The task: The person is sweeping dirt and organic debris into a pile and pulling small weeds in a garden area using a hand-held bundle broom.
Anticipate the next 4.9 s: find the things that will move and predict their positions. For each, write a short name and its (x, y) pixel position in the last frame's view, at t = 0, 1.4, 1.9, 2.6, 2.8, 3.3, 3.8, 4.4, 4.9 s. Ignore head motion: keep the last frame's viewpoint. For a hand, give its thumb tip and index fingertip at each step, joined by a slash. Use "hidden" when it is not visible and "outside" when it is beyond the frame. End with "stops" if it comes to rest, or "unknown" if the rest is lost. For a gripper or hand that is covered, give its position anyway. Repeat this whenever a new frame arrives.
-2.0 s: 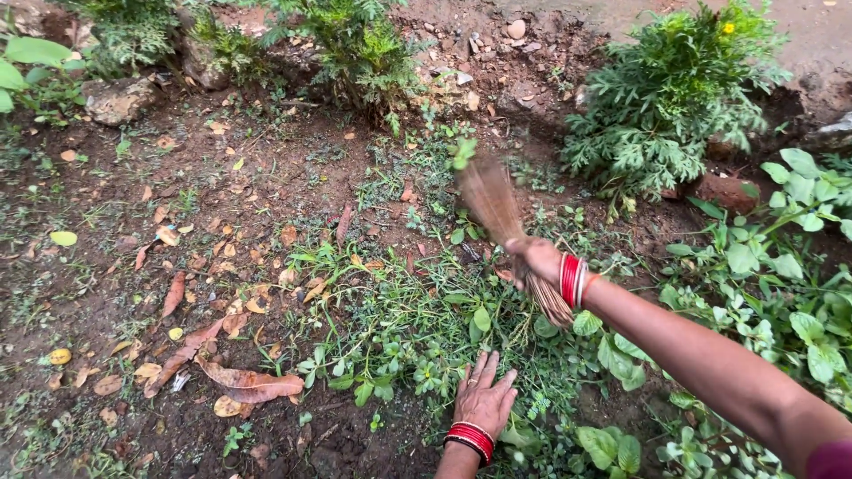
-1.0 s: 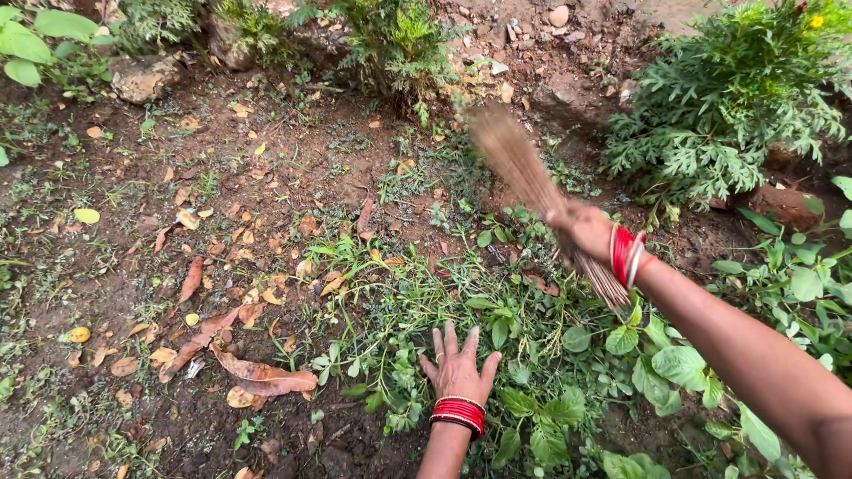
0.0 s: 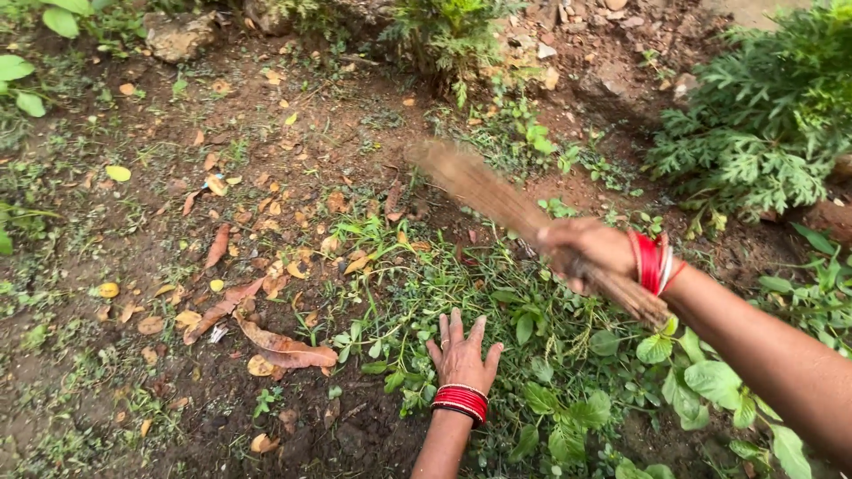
bundle stick broom: (535, 229) (514, 182) (473, 239) (513, 259) (497, 246) (409, 278) (401, 313) (401, 380) (356, 385)
left hand: (500, 347)/(482, 318) (485, 351)/(467, 326) (481, 351)/(463, 325) (482, 344)/(468, 322) (481, 342)/(467, 321) (465, 349)/(447, 328) (465, 345)/(455, 319) (305, 385)/(308, 369) (294, 367)/(297, 353)
right hand: (541, 239)/(530, 249) (504, 187)/(514, 208) (471, 233)/(473, 237) (501, 263)/(508, 281) (504, 259)/(508, 276) (407, 279)/(404, 290) (389, 326)/(393, 326) (387, 377)/(385, 387) (345, 389)/(350, 398)

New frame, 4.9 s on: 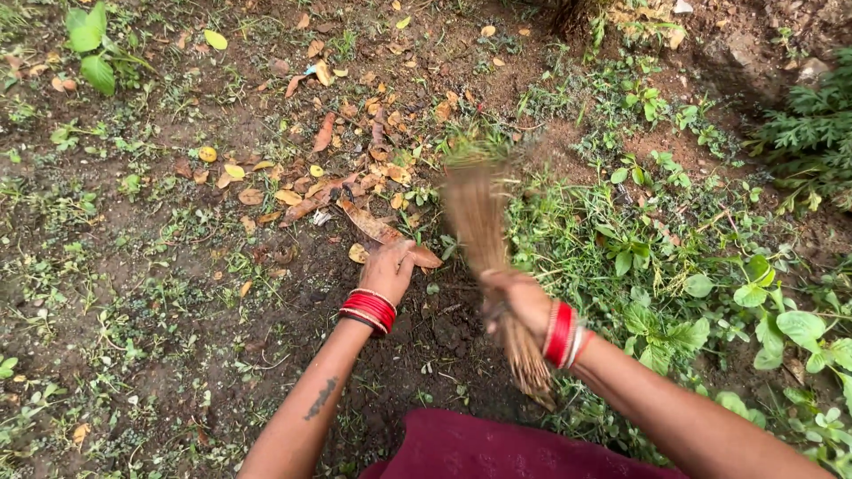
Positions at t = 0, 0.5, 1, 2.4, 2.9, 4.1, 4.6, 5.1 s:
bundle stick broom: (493, 273) (443, 309) (386, 276) (306, 351) (263, 416) (244, 340) (132, 400) (132, 457)
left hand: (411, 255)/(410, 243) (412, 256)/(409, 243) (402, 298)/(387, 279) (313, 362)/(313, 360) (260, 435)/(258, 420) (249, 350)/(241, 335) (151, 421)/(143, 410) (147, 472)/(145, 448)
right hand: (484, 274)/(482, 284) (439, 318)/(439, 325) (376, 351)/(402, 299) (503, 240)/(520, 205) (457, 261)/(460, 225) (430, 281)/(423, 244) stops

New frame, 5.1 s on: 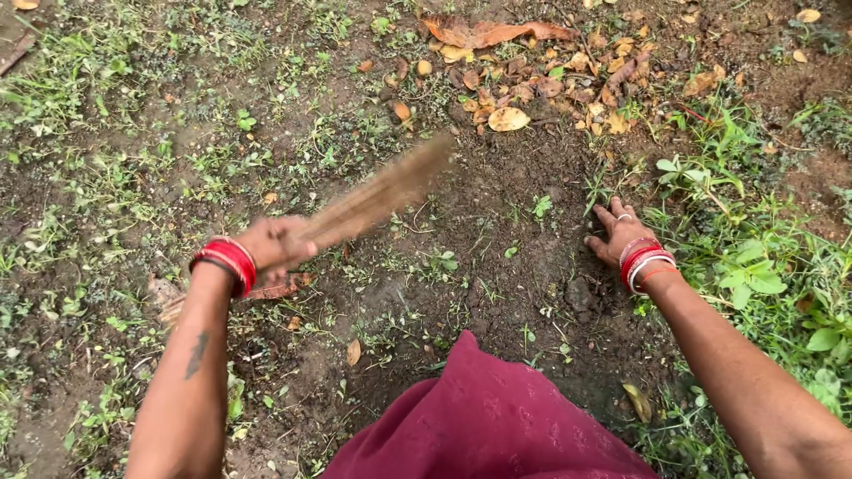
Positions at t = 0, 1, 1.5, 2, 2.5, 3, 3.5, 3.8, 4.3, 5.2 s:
bundle stick broom: (309, 232) (519, 158) (435, 99) (457, 95) (537, 134) (573, 183) (521, 197) (491, 168) (544, 128) (634, 154)
large curved brown dry leaf: (493, 33) (493, 33) outside outside stops
left hand: (317, 247)/(316, 232) (515, 178)/(508, 171) (449, 109)/(435, 115) (475, 98)/(460, 97) (548, 139)/(535, 133) (589, 194)/(585, 184) (532, 204)/(531, 189) (507, 168)/(503, 148) (547, 127)/(542, 124) (555, 188)/(549, 159)
right hand: (587, 240)/(597, 203) (584, 238)/(595, 202) (582, 238)/(594, 203) (581, 240)/(593, 205) (582, 239)/(593, 204) (585, 239)/(597, 204) (582, 240)/(595, 205) (581, 239)/(593, 204) (564, 178)/(540, 188) (631, 166)/(610, 181)

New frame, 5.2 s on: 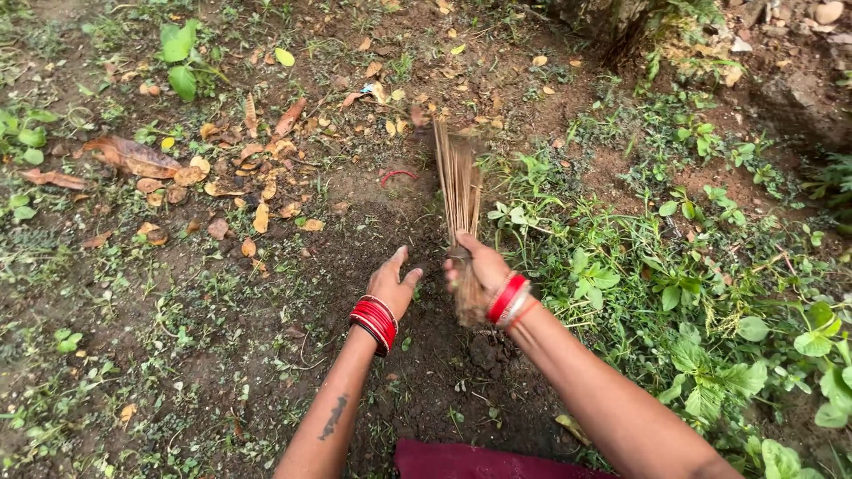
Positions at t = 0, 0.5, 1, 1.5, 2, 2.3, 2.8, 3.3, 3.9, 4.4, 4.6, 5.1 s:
bundle stick broom: (462, 224) (470, 242) (556, 231) (529, 259) (480, 252) (502, 224) (501, 219) (500, 215) (519, 175) (510, 119) (542, 125) (539, 100)
left hand: (418, 272)/(403, 247) (417, 276)/(402, 253) (416, 287)/(403, 266) (439, 284)/(425, 262) (419, 291)/(405, 271) (450, 295)/(436, 279) (493, 377)/(475, 347) (503, 145)/(477, 130) (455, 150)/(434, 121) (513, 57)/(483, 40) (491, 70)/(469, 57) (450, 50)/(442, 34)
right hand: (465, 234)/(456, 253) (472, 266)/(460, 279) (547, 240)/(531, 252) (526, 267)/(515, 278) (491, 264)/(482, 276) (518, 228)/(506, 250) (511, 243)/(507, 260) (516, 248)/(502, 266) (514, 185)/(512, 222) (524, 126)/(515, 152) (547, 131)/(547, 161) (541, 105)/(526, 129)

